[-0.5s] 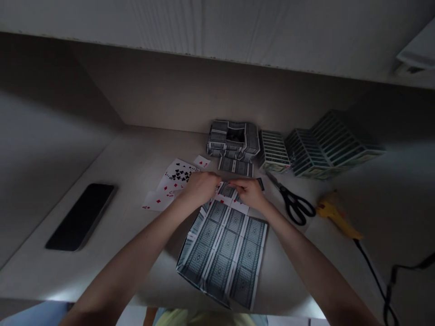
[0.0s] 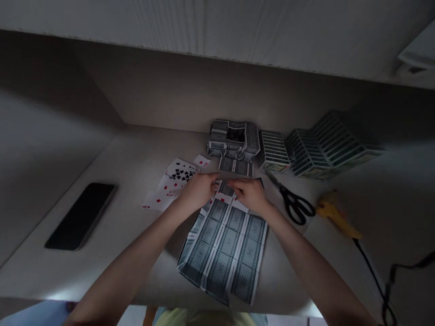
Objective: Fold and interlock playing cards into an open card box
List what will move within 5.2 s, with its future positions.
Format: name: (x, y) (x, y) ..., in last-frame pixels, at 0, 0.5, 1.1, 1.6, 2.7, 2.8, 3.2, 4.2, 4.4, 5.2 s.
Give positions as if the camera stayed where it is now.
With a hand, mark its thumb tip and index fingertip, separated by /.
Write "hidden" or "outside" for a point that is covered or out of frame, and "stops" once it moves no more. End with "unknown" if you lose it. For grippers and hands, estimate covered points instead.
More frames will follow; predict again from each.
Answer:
interlocked playing-card box panel: (224, 246) (226, 247) (227, 243) (227, 244) (225, 232) (223, 230) (223, 230) (223, 232) (223, 232) (216, 238)
left hand: (217, 186)/(222, 178) (211, 190)/(220, 187) (213, 195)/(217, 187) (215, 202)/(222, 181) (235, 256)/(237, 222) (231, 260)/(235, 216) (229, 262)/(235, 214) (229, 262)/(235, 216) (229, 263)/(235, 215) (201, 201)/(198, 196)
right hand: (234, 187)/(225, 185) (236, 189)/(224, 187) (235, 188)/(225, 185) (232, 189)/(225, 183) (221, 186)/(225, 186) (218, 183)/(223, 183) (220, 183)/(224, 186) (212, 186)/(212, 185) (211, 187)/(211, 187) (218, 190)/(204, 183)

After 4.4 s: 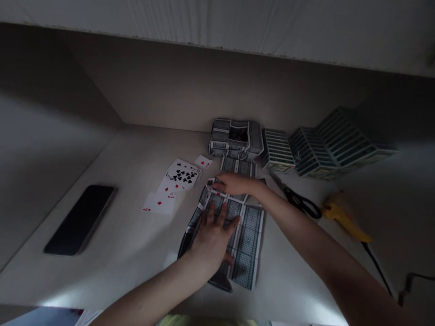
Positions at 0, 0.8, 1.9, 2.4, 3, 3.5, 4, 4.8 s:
interlocked playing-card box panel: (226, 235) (219, 242) (217, 247) (220, 244) (227, 227) stops
left hand: (233, 268)/(238, 218) (203, 204)/(199, 199) (211, 198)/(218, 195) (213, 197)/(218, 189) (212, 190)/(214, 179) (211, 189)/(218, 181) (210, 191)/(215, 181) (207, 192)/(212, 181)
right hand: (213, 188)/(213, 188) (220, 191)/(206, 185) (225, 200)/(227, 200) (236, 188)/(230, 186) (239, 177)/(230, 180) (243, 176)/(231, 180) (249, 176)/(233, 175) (239, 195)/(239, 181)

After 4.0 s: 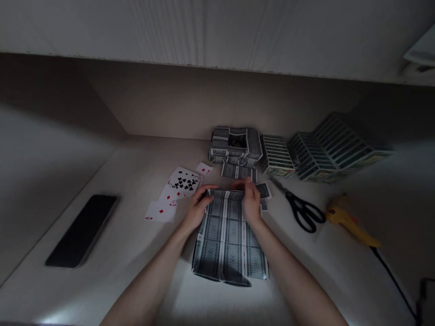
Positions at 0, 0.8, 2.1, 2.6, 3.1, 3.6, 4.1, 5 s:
interlocked playing-card box panel: (228, 237) (227, 236) (230, 242) (220, 254) (219, 255) (218, 258) (223, 260) (216, 264)
ten of clubs playing card: (185, 183) (185, 183) (185, 181) (202, 217) (224, 266) (224, 255) (233, 220) (232, 204)
left hand: (211, 197)/(216, 187) (208, 198)/(213, 188) (191, 190)/(192, 183) (197, 194)/(202, 190) (208, 205)/(215, 197) (206, 205)/(214, 199) (206, 204)/(214, 199) (211, 214)/(216, 213)
right hand: (250, 181)/(234, 181) (240, 200)/(240, 187) (243, 204)/(239, 199) (245, 200)/(235, 202) (225, 247)/(228, 205) (222, 264)/(226, 238) (236, 219)/(239, 219) (238, 205)/(239, 210)

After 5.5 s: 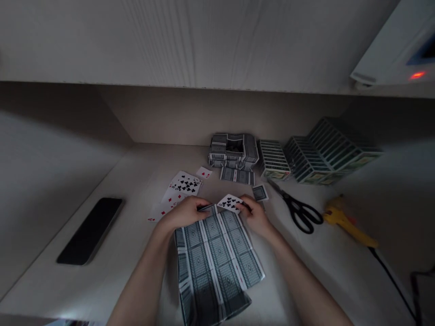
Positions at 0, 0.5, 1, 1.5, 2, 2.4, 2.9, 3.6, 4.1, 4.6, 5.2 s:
interlocked playing-card box panel: (215, 263) (215, 263) (215, 264) (216, 266) (216, 264) (215, 247) (215, 248) (216, 247) (216, 248) (214, 249) (217, 252)
ten of clubs playing card: (231, 204) (228, 209) (228, 207) (228, 209) (225, 208) (234, 201) (235, 203) (234, 201) (231, 206) (225, 205) (221, 203)
left hand: (210, 214)/(215, 214) (212, 213)/(215, 211) (213, 212)/(217, 207) (214, 212)/(217, 206) (215, 212)/(218, 207) (205, 204)/(211, 200) (211, 202)/(212, 200) (211, 201)/(212, 199) (212, 201)/(211, 200) (212, 204)/(212, 202) (218, 207)/(216, 202)
right hand: (237, 205)/(236, 209) (235, 209)/(231, 211) (232, 209)/(233, 211) (235, 208)/(235, 211) (229, 206)/(231, 211) (237, 200)/(241, 206) (238, 200)/(234, 201) (231, 203)/(231, 197) (230, 214)/(227, 215) (218, 237)/(226, 205) (214, 231)/(224, 202)

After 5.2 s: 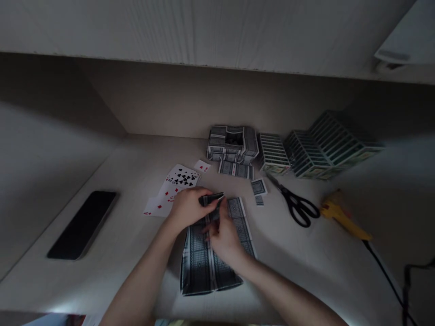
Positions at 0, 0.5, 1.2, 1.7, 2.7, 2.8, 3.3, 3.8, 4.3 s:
interlocked playing-card box panel: (215, 245) (218, 245) (219, 246) (219, 247) (219, 248) (219, 248) (219, 248) (221, 247) (227, 255)
right hand: (211, 225)/(222, 196) (222, 213)/(220, 200) (228, 198)/(226, 203) (227, 198)/(226, 200) (228, 198)/(224, 196) (228, 198)/(225, 198) (229, 197)/(227, 200) (221, 208)/(225, 189) (222, 205)/(219, 202)

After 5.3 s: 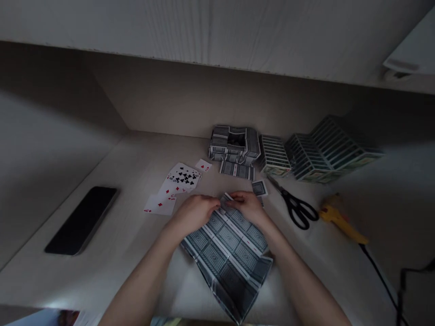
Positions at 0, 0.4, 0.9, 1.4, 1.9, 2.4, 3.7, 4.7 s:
interlocked playing-card box panel: (228, 254) (227, 243) (219, 233) (219, 234) (219, 234) (220, 233) (216, 249) (215, 248)
ten of clubs playing card: hidden hidden (215, 192) (215, 193) (214, 193) (215, 192) (206, 194) (205, 194)
left hand: (216, 208)/(221, 211) (223, 210)/(232, 204) (225, 233)/(230, 228) (221, 238)/(231, 226) (220, 242)/(232, 227) (220, 242)/(231, 227) (204, 196)/(200, 198) (203, 195)/(205, 198)
right hand: (227, 203)/(226, 198) (226, 195)/(223, 192) (227, 193)/(228, 193) (233, 203)/(235, 201) (233, 202)/(236, 201) (235, 200)/(238, 198) (222, 205)/(219, 197) (226, 207)/(220, 192)

